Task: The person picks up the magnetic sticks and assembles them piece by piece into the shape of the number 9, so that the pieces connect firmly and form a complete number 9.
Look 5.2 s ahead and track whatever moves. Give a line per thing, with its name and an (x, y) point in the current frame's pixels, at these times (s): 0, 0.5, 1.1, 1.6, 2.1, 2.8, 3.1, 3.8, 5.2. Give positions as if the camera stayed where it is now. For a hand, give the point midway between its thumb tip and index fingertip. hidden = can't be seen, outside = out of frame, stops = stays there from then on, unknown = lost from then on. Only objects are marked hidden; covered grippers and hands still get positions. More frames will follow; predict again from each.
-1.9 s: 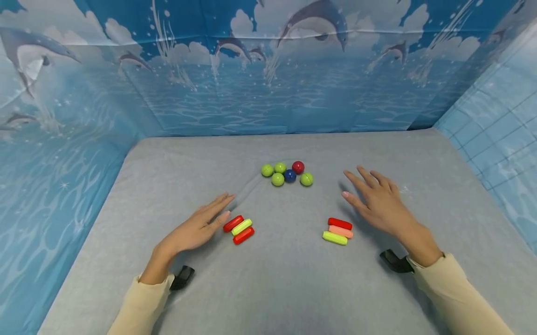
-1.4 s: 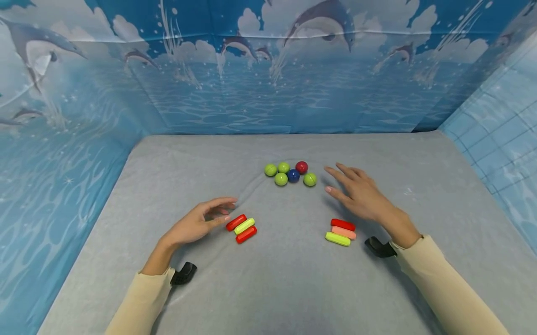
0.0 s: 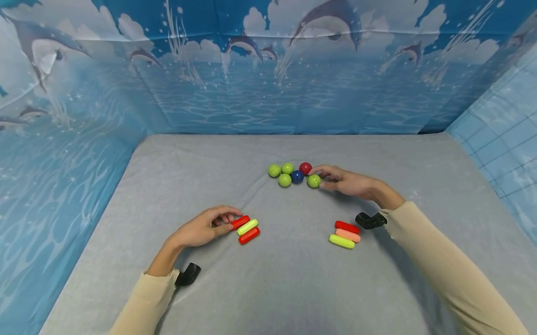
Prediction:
green magnetic ball: (314, 181) (316, 183) (324, 185) (319, 199) (317, 206) stops
red magnetic stick: (240, 222) (241, 222) (242, 222) (241, 221) (243, 220) (248, 202) (272, 195) (297, 206) (302, 207)
left hand: (245, 221) (246, 222) (247, 224) (247, 224) (246, 224) (255, 205) (278, 198) (300, 208) (306, 208)
right hand: (323, 180) (324, 183) (329, 185) (326, 202) (321, 209) (320, 210) (320, 210) (322, 209) (317, 209)

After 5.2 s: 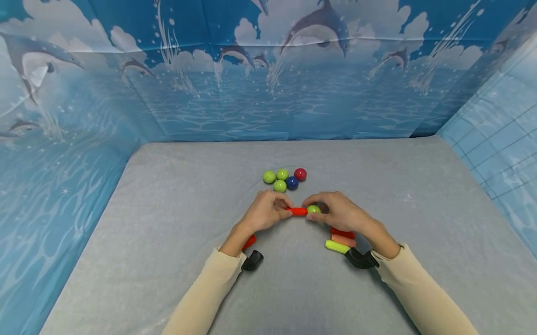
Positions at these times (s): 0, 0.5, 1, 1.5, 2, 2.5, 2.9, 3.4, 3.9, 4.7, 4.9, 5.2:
green magnetic ball: (280, 186) (280, 186) (280, 186) (281, 190) (279, 197) (278, 202) stops
left hand: (301, 213) (295, 197) (290, 187) (289, 190) (286, 196) (283, 201) (283, 204) (284, 206) (275, 212) (257, 234) (257, 234) (262, 228)

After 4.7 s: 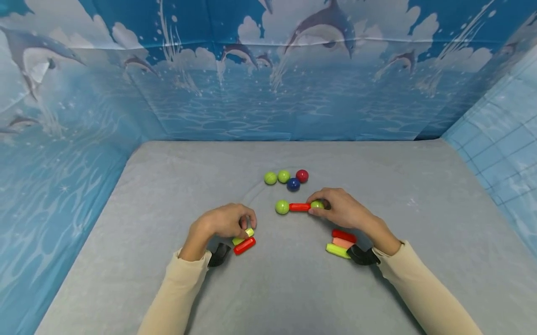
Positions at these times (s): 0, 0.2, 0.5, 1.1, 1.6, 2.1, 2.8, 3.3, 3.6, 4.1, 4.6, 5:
yellow-green magnetic stick: (244, 236) (244, 236) (248, 231) (266, 222) (272, 225) (277, 224) stops
left hand: (258, 235) (258, 236) (263, 229) (281, 216) (287, 213) stops
right hand: (316, 209) (316, 209) (316, 209) (316, 209) (316, 208) (315, 210) (313, 209) (312, 209) (313, 209) (314, 203) (315, 176) (312, 175)

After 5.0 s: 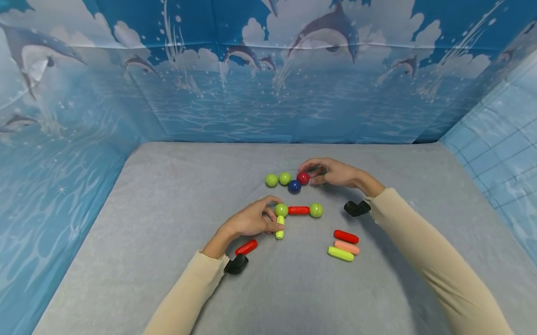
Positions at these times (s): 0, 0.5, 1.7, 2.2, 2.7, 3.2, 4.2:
red magnetic ball: (303, 178) (304, 176) (306, 201) (297, 236) (287, 244) (286, 244) (280, 245)
right hand: (313, 177) (310, 177) (311, 204) (302, 240) (295, 246) (294, 246) (308, 206)

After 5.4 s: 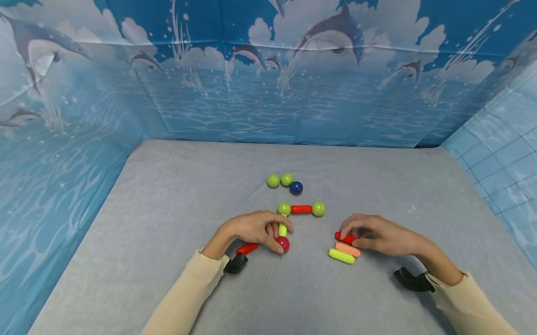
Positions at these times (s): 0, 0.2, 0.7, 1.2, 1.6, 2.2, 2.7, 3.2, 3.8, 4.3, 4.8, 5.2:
red magnetic stick: (347, 238) (347, 236) (332, 235) (312, 241) (302, 245) stops
blue magnetic ball: (296, 188) (296, 188) (296, 188) (296, 188) (296, 188) (296, 188) (296, 188) (296, 188) (298, 190) (306, 196) (310, 194) (323, 211)
right hand: (354, 241) (351, 239) (337, 238) (317, 245) (309, 250) (307, 249) (311, 219) (310, 193) (307, 191) (314, 199) (315, 195) (328, 215)

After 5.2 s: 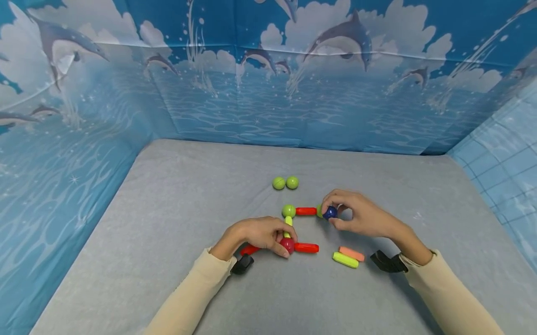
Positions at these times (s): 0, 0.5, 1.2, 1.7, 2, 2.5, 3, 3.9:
blue magnetic ball: (330, 213) (330, 242) (327, 247) stops
yellow-green magnetic stick: (346, 260) (346, 260) (346, 260) (343, 254) (344, 255) (346, 245) (332, 229) (324, 225)
right hand: (334, 217) (332, 244) (330, 250) (342, 257) (342, 257) (347, 248) (338, 224) (328, 210)

